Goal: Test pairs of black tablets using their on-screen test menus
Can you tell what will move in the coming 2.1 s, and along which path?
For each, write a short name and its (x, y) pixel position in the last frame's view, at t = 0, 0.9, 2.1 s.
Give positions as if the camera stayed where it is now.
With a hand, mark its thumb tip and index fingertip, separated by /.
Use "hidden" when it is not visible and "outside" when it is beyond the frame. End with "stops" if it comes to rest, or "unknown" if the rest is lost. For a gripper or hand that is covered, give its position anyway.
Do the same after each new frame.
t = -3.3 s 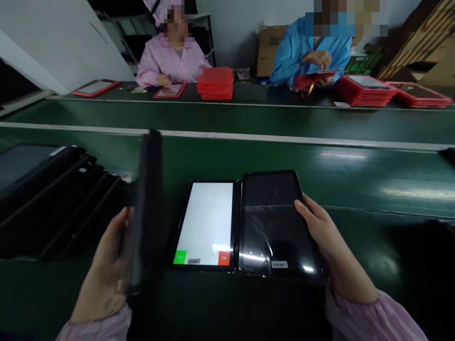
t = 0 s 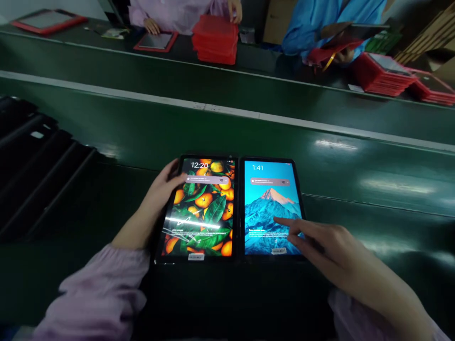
left hand: (186, 175)/(179, 160) (178, 229)/(175, 196) (197, 226)/(165, 189)
right hand: (290, 232)/(273, 227) (290, 294)/(273, 247) (291, 283)/(278, 238)

